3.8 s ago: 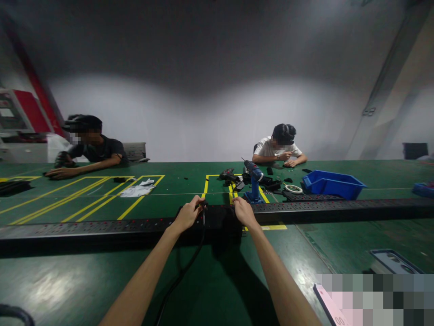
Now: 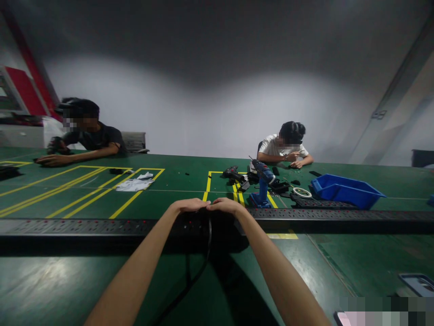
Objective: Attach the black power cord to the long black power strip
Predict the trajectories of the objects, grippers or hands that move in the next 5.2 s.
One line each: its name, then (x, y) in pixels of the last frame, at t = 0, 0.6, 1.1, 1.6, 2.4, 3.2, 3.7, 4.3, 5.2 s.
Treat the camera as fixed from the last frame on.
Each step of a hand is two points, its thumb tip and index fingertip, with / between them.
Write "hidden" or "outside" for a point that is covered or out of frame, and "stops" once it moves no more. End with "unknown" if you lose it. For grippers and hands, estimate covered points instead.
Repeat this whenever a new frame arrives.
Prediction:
black power cord with plug: (205, 264) (204, 265) (202, 265) (196, 265) (197, 271) (198, 269) (197, 269) (196, 268) (207, 268)
left hand: (212, 202)/(209, 209) (207, 208)/(207, 211) (203, 214)/(211, 204) (206, 214)/(210, 206) (205, 215)/(211, 207) (202, 211)/(207, 208) stops
right hand: (208, 208)/(211, 207) (209, 207)/(210, 210) (217, 214)/(210, 204) (210, 212)/(208, 209) (212, 213)/(207, 211) (213, 214)/(209, 207) (212, 214)/(209, 209) (212, 215)/(210, 208) (219, 209)/(218, 196)

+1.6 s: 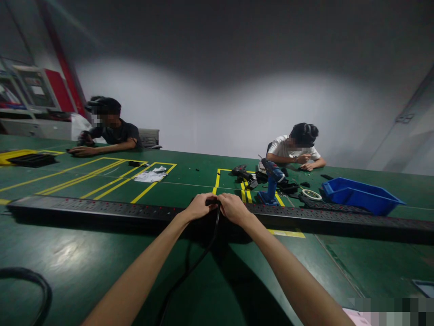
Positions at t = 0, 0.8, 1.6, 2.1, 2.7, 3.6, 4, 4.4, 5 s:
black power cord with plug: (205, 252) (206, 257) (207, 256) (206, 256) (205, 255) (215, 254) (231, 274) (242, 287) (239, 296)
right hand: (221, 204)/(218, 202) (222, 205)/(217, 203) (223, 207)/(219, 200) (222, 206)/(219, 202) (222, 207)/(220, 201) (229, 202)/(229, 190) (251, 226)/(243, 209) (261, 233)/(253, 224) (234, 232)/(231, 231)

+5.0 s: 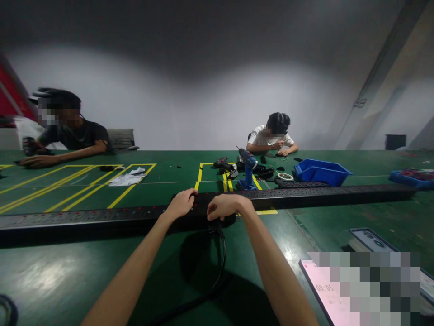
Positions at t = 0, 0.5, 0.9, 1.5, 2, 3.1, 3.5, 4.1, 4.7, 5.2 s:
black power cord with plug: (222, 270) (224, 264) (224, 264) (224, 264) (224, 264) (180, 239) (183, 242) (184, 240) (180, 246) (185, 243)
left hand: (194, 196)/(198, 193) (202, 192)/(199, 193) (199, 191)/(197, 195) (189, 193)/(187, 196) (204, 216)/(217, 210) (199, 191)/(200, 188) (197, 195)/(199, 191) stops
right hand: (211, 217)/(210, 217) (255, 186)/(254, 189) (254, 184)/(253, 188) (245, 185)/(245, 189) (247, 183)/(245, 189) (245, 189)/(244, 192) (245, 189)/(244, 192) (245, 186)/(244, 190) (209, 201)/(202, 190) unknown

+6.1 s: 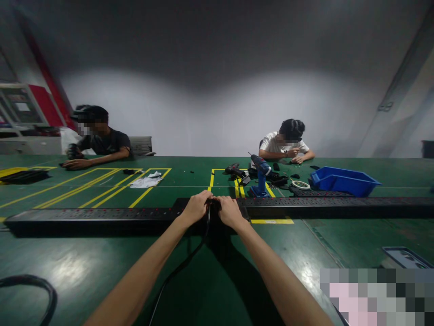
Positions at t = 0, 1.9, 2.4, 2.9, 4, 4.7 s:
black power cord with plug: (195, 252) hidden hidden (210, 242) (200, 251) (200, 251)

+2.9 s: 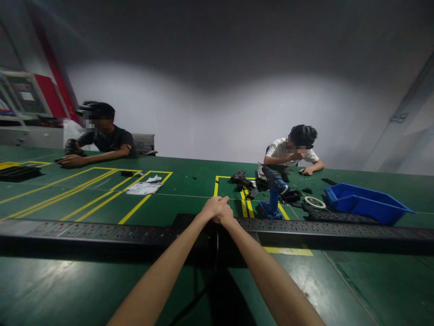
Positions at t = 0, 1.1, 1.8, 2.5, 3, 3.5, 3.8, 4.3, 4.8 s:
black power cord with plug: (213, 276) (201, 290) (201, 290) (202, 288) (204, 287) (203, 288) stops
left hand: (228, 197)/(225, 204) (207, 221)/(215, 217) (208, 222)/(215, 216) (209, 221)/(214, 217) (212, 219)/(215, 216) (213, 218)/(216, 216) (208, 219)/(214, 220) stops
right hand: (213, 208)/(215, 205) (235, 223)/(233, 218) (231, 223)/(228, 216) (220, 231)/(218, 218) stops

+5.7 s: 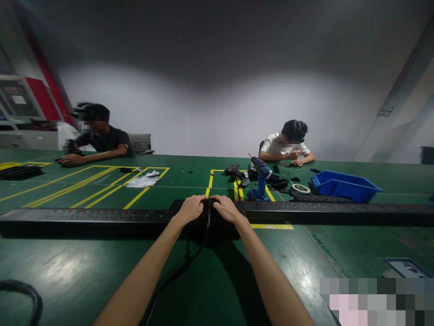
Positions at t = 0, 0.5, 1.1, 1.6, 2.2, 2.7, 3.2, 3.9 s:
black power cord with plug: (198, 254) (199, 255) (198, 253) (199, 254) (200, 249) (223, 264) (234, 268) (236, 269)
left hand: (202, 202)/(208, 200) (202, 202)/(208, 200) (202, 202)/(208, 200) (203, 202)/(208, 200) (202, 202)/(208, 200) (199, 200)/(207, 196) (189, 193)/(193, 188) (207, 199)/(207, 197)
right hand: (214, 202)/(209, 199) (211, 204)/(208, 199) (209, 206)/(209, 198) (209, 204)/(208, 199) (211, 202)/(212, 192) (239, 218)/(230, 202) (250, 219)/(237, 213) (260, 195)/(260, 198)

